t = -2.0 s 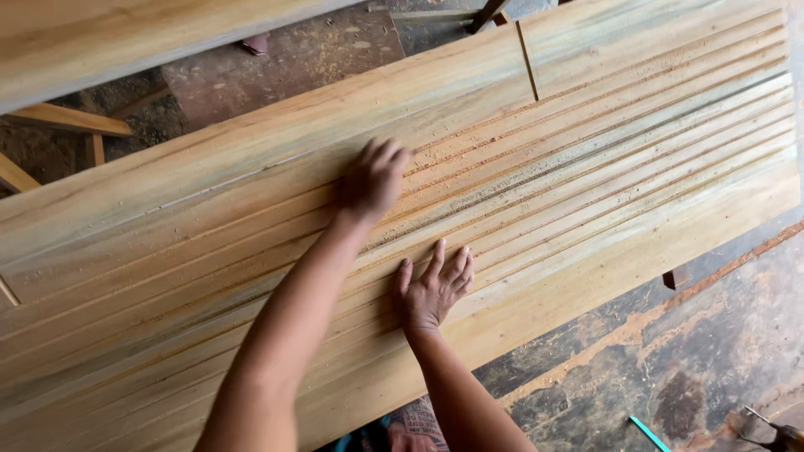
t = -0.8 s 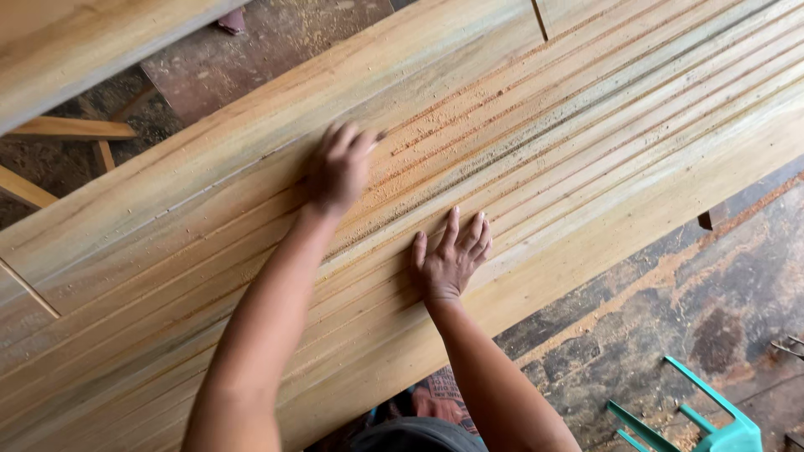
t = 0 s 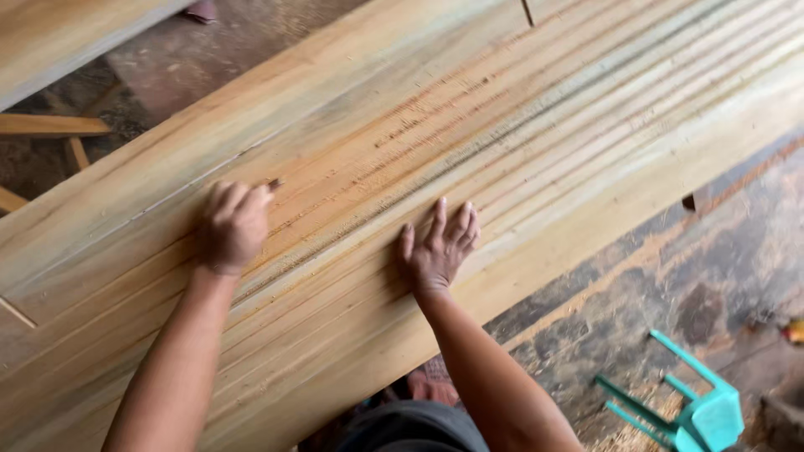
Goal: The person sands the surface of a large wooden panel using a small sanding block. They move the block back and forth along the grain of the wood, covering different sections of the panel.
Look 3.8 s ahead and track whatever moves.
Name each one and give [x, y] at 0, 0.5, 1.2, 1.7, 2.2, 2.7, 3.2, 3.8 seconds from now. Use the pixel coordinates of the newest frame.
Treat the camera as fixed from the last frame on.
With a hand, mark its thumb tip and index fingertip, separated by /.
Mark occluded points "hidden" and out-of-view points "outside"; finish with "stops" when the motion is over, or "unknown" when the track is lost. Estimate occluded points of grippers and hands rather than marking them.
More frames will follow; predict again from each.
small dark reddish sanding block: [261, 192] [382, 118] [592, 43] [526, 65] [297, 195] [455, 94] [337, 162] [269, 200]
left hand: [273, 185]/[274, 189] [377, 129]/[382, 126] [596, 41]/[590, 46] [526, 62]/[524, 70] [311, 177]/[318, 188] [439, 101]/[444, 78] [171, 367]/[136, 393] [170, 359]/[142, 386]
right hand: [412, 223]/[448, 198] [415, 228]/[451, 200] [439, 299]/[455, 262] [558, 158]/[596, 140] [560, 145]/[594, 124] [580, 140]/[614, 122] [363, 156]/[352, 152] [268, 203]/[261, 194]

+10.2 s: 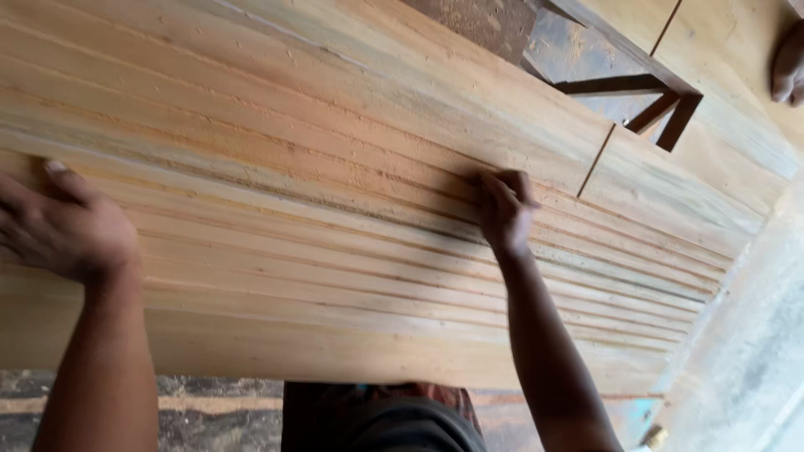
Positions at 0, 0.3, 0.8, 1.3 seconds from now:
small dark reddish sanding block: [507, 191] [320, 130] [410, 180] [479, 205]
right hand: [467, 176]/[464, 166] [280, 139]/[271, 112] [369, 172]/[364, 152] [430, 187]/[432, 182]

